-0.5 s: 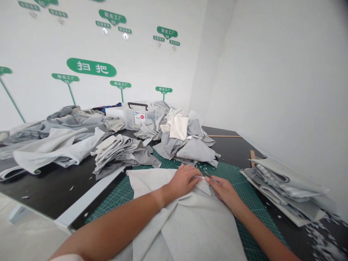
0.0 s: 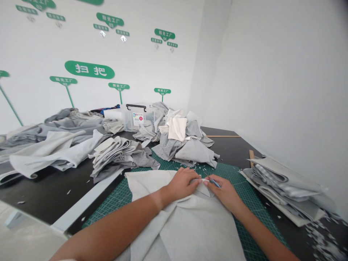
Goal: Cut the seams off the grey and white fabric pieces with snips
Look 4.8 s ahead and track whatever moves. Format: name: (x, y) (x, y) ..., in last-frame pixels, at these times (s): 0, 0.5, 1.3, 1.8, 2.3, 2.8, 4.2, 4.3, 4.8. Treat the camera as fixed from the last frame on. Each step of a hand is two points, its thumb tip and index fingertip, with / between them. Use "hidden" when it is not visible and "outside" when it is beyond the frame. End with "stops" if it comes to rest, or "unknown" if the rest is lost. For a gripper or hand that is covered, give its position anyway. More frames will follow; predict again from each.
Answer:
light grey fabric piece: (185, 221) (184, 217) (183, 215) (183, 213) (182, 213) (183, 214) (182, 219) (182, 219) (182, 228)

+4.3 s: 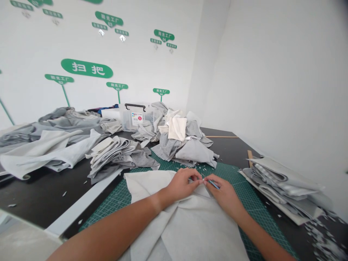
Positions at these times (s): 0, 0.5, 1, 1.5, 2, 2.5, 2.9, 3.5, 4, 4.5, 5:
light grey fabric piece: (184, 220) (184, 229) (185, 231) (185, 230) (185, 228) (185, 227) stops
blue thread snips: (213, 184) (211, 185) (210, 185) (209, 183) (208, 183) (207, 182) (205, 182) stops

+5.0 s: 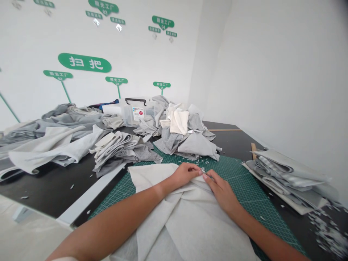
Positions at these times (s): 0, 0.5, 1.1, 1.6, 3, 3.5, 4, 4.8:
light grey fabric piece: (188, 215) (188, 215) (188, 212) (182, 199) hidden (209, 184) (181, 197) (169, 188)
blue thread snips: (207, 174) (210, 175) (214, 177) (218, 178) hidden hidden hidden (236, 174)
left hand: (203, 172)/(203, 174) (203, 172)/(203, 173) (198, 158)/(199, 159) (190, 128)/(191, 130) unknown

